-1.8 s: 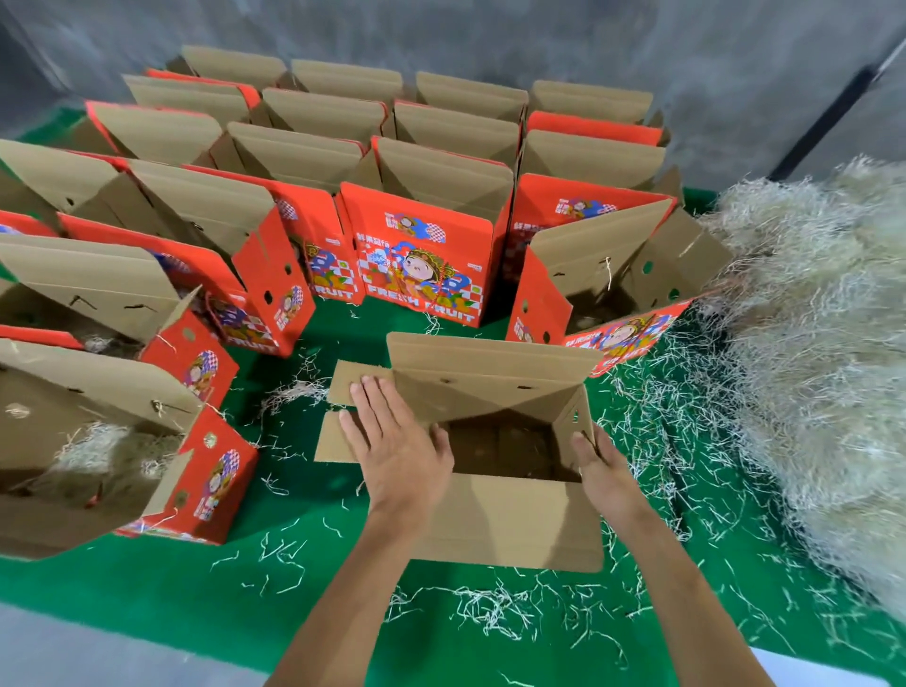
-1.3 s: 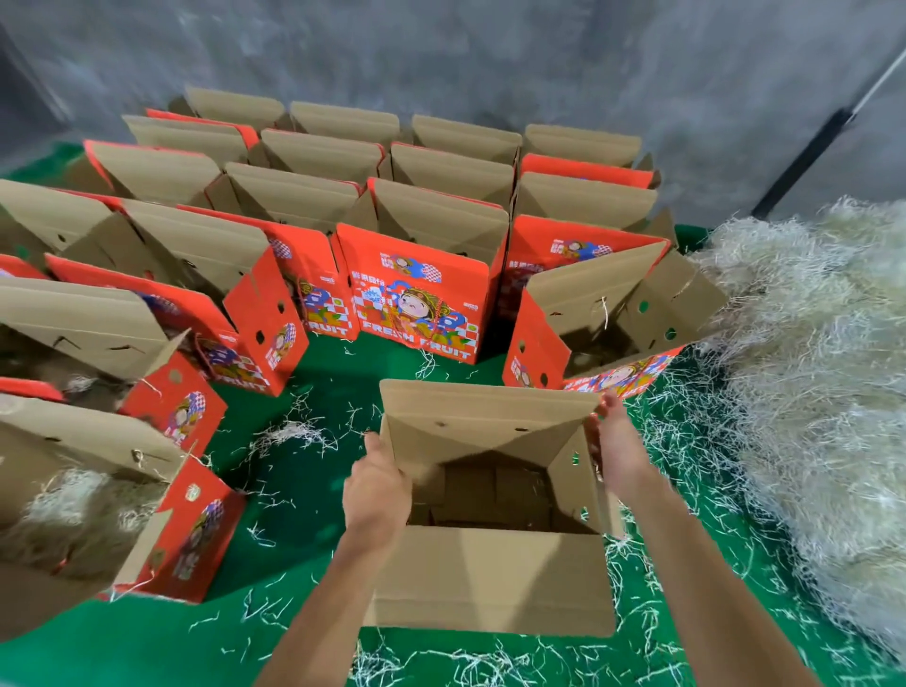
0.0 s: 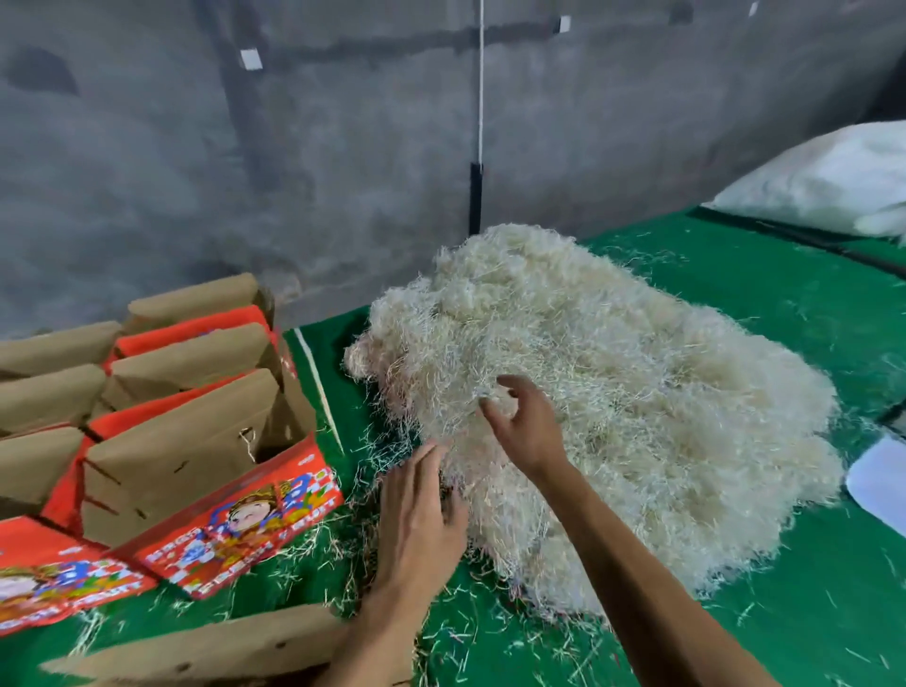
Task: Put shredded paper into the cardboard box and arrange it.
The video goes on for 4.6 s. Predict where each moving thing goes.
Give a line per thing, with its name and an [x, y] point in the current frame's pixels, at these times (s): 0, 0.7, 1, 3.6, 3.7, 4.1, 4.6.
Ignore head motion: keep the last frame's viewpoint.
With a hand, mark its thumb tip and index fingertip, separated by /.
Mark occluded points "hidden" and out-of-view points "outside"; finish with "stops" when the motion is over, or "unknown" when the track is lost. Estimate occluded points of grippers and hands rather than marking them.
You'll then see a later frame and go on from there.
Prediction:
bunch of shredded paper: hidden [527, 387] [488, 367] [376, 423] [371, 425] [330, 416] [320, 466]
left hand: [457, 494]/[444, 445] [522, 387]/[506, 340] [479, 325]/[455, 342] [188, 408]/[216, 395] [187, 402]/[218, 391] unknown
right hand: [482, 396]/[498, 381] [525, 385]/[528, 364] [487, 364]/[496, 335] [558, 392]/[559, 393] [540, 361]/[545, 382] [354, 482]/[391, 447] [441, 419]/[435, 387]

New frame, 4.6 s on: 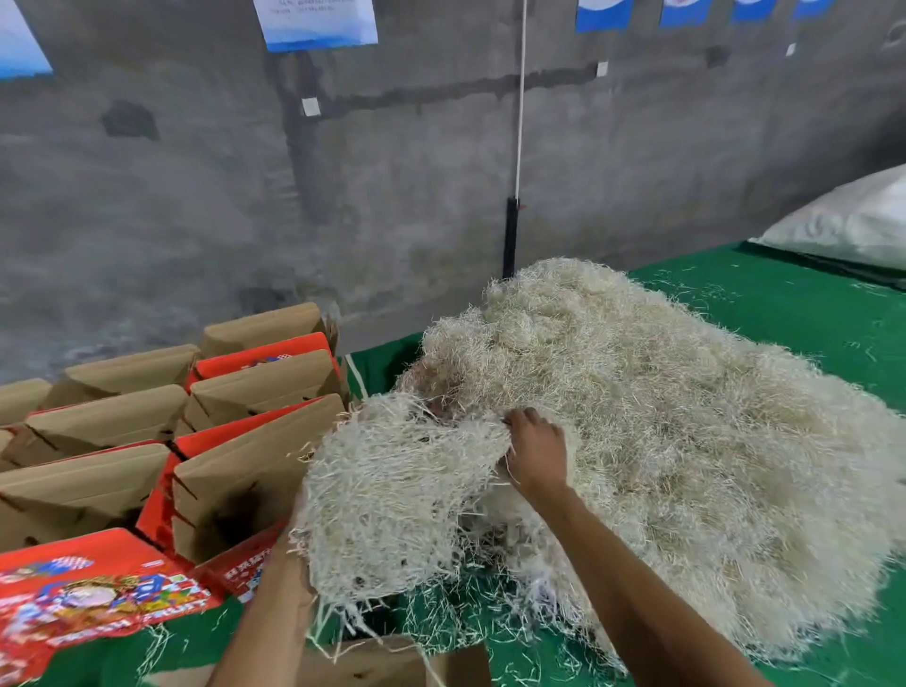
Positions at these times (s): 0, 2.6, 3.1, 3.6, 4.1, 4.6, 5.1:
bunch of shredded paper: [396, 496] [470, 571] [460, 506] [450, 443] [436, 428] [424, 441] [203, 676]
left hand: [313, 510]/[339, 513] [533, 559]/[500, 505] unknown

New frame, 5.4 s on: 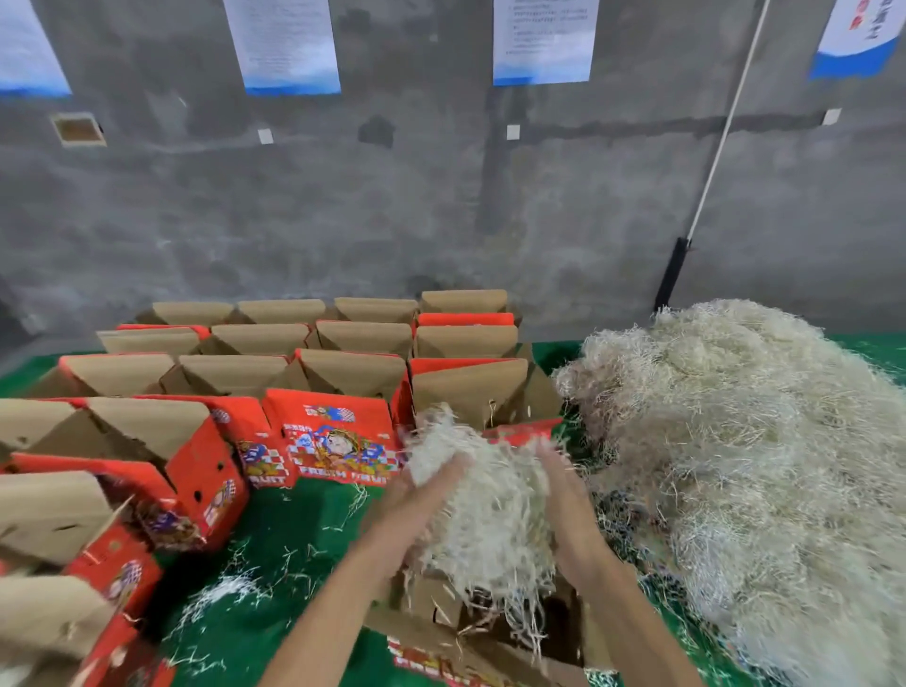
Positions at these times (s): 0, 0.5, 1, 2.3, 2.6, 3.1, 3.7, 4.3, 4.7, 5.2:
bunch of shredded paper: [484, 513] [495, 534] [507, 559] [485, 573] [488, 574] [485, 570] [492, 587] [476, 582] [472, 603] [471, 618]
left hand: [460, 458]/[426, 468] [444, 463]/[415, 461] [474, 487]/[460, 492] [501, 511]/[487, 545] [431, 494]/[389, 505] [432, 501]/[454, 539] [445, 564]/[407, 529] [468, 602]/[467, 582] [467, 638]/[450, 596] [437, 628]/[443, 601]
right hand: [536, 444]/[529, 441] [584, 474]/[583, 492] [532, 500]/[539, 518] [493, 544]/[500, 566] [550, 495]/[577, 510] [529, 535]/[523, 548] [591, 540]/[596, 575] [500, 611]/[518, 557] [545, 623]/[522, 589] [492, 624]/[460, 593]

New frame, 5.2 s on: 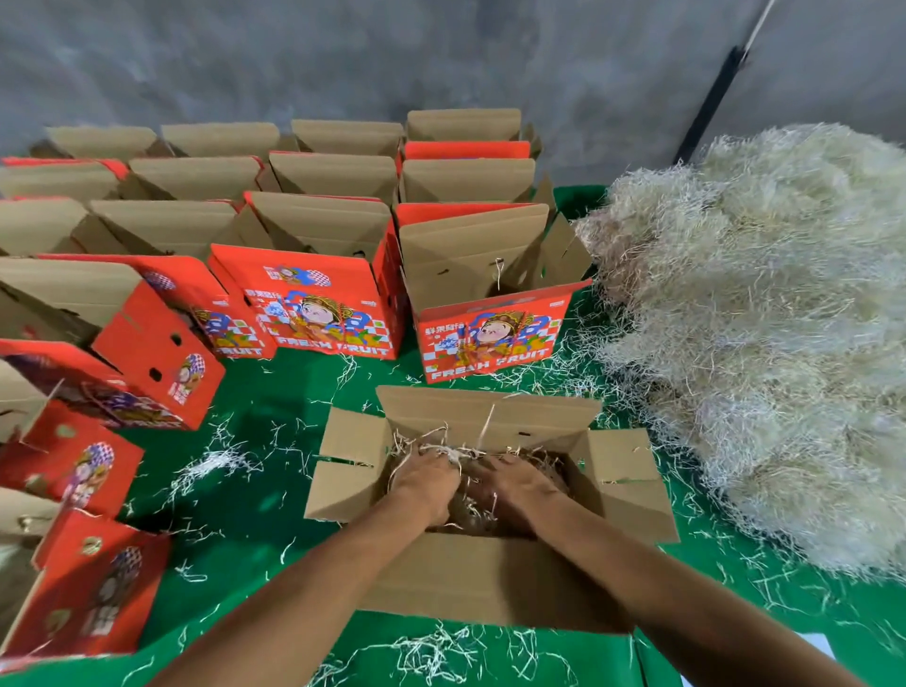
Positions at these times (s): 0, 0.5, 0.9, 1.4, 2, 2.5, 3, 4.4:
bunch of shredded paper: [474, 492] [469, 504] [484, 511] [475, 516] [481, 515] [493, 521] [484, 521] [488, 529]
left hand: [438, 502]/[444, 475] [408, 518]/[437, 478] [416, 514]/[434, 480] [395, 529]/[416, 494] [420, 521]/[450, 482] [429, 530]/[425, 530] [440, 548]/[430, 534] [448, 563]/[438, 561]
right hand: [496, 497]/[461, 467] [499, 504]/[506, 501] [542, 509]/[541, 502] [481, 509]/[473, 493] [531, 512]/[515, 499] [551, 516]/[550, 513] [529, 575]/[535, 566] [518, 584]/[526, 581]

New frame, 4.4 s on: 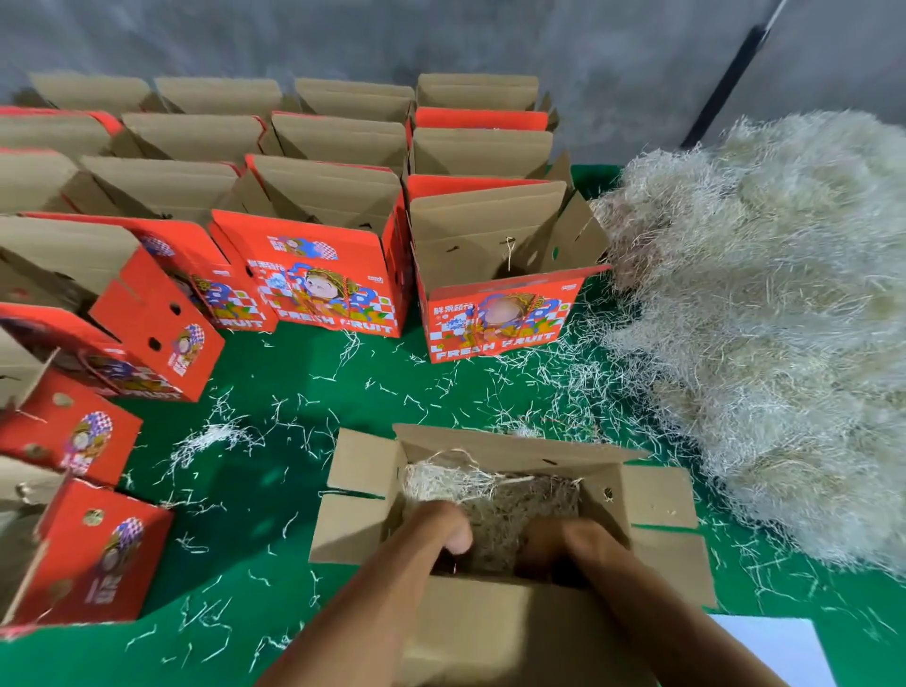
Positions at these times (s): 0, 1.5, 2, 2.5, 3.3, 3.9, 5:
red cardboard fruit box: [507, 535] [507, 535] [507, 535] [507, 535] [494, 501] [380, 470] [142, 423]
bunch of shredded paper: [493, 510] [490, 501] [493, 503] [513, 527] [469, 517] [324, 466] hidden
left hand: [452, 541]/[441, 539] [449, 551]/[440, 556] [444, 514]/[459, 486] [550, 461]/[545, 443] [629, 611]/[615, 589] [420, 517]/[413, 529] [101, 434]/[145, 430]
right hand: [521, 564]/[528, 560] [524, 545]/[531, 552] [522, 525]/[510, 495] [564, 452]/[564, 465] [625, 478]/[656, 471] [460, 427]/[469, 384] [229, 369]/[205, 350]

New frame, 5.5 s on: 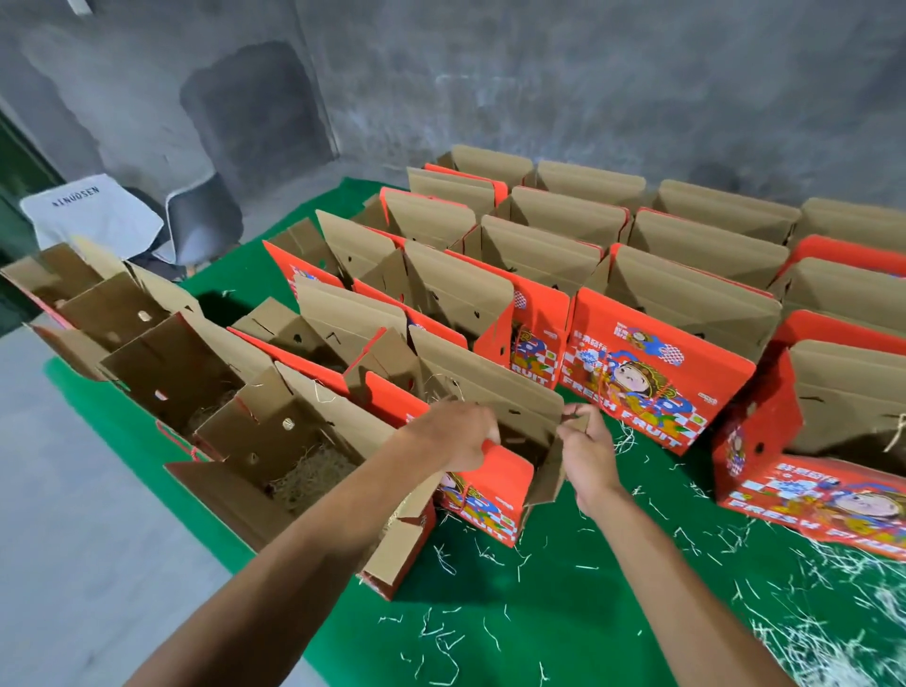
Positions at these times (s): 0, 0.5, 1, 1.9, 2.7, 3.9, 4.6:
red cardboard fruit box: [460, 439] [469, 449] [466, 439] [436, 426] [394, 379] [317, 351] [311, 340]
bunch of shredded paper: hidden [503, 467] [475, 448] [439, 433] [381, 380] [306, 354] [304, 345]
red cardboard fruit box: [439, 305] [439, 305] [439, 305] [439, 305] [439, 305] [439, 305] [433, 323]
red cardboard fruit box: [319, 340] [319, 340] [319, 340] [319, 340] [253, 279] [193, 272] [219, 270]
left hand: [469, 446]/[496, 442] [519, 497]/[497, 477] [382, 369]/[352, 340] [371, 367]/[362, 341] [334, 313]/[337, 299] [274, 297]/[267, 288] [418, 324]/[432, 303]
right hand: [563, 435]/[558, 417] [563, 446]/[577, 415] [563, 440]/[569, 440] [536, 436]/[528, 440] [468, 388]/[464, 405] [386, 344]/[393, 351] [469, 337]/[434, 350]

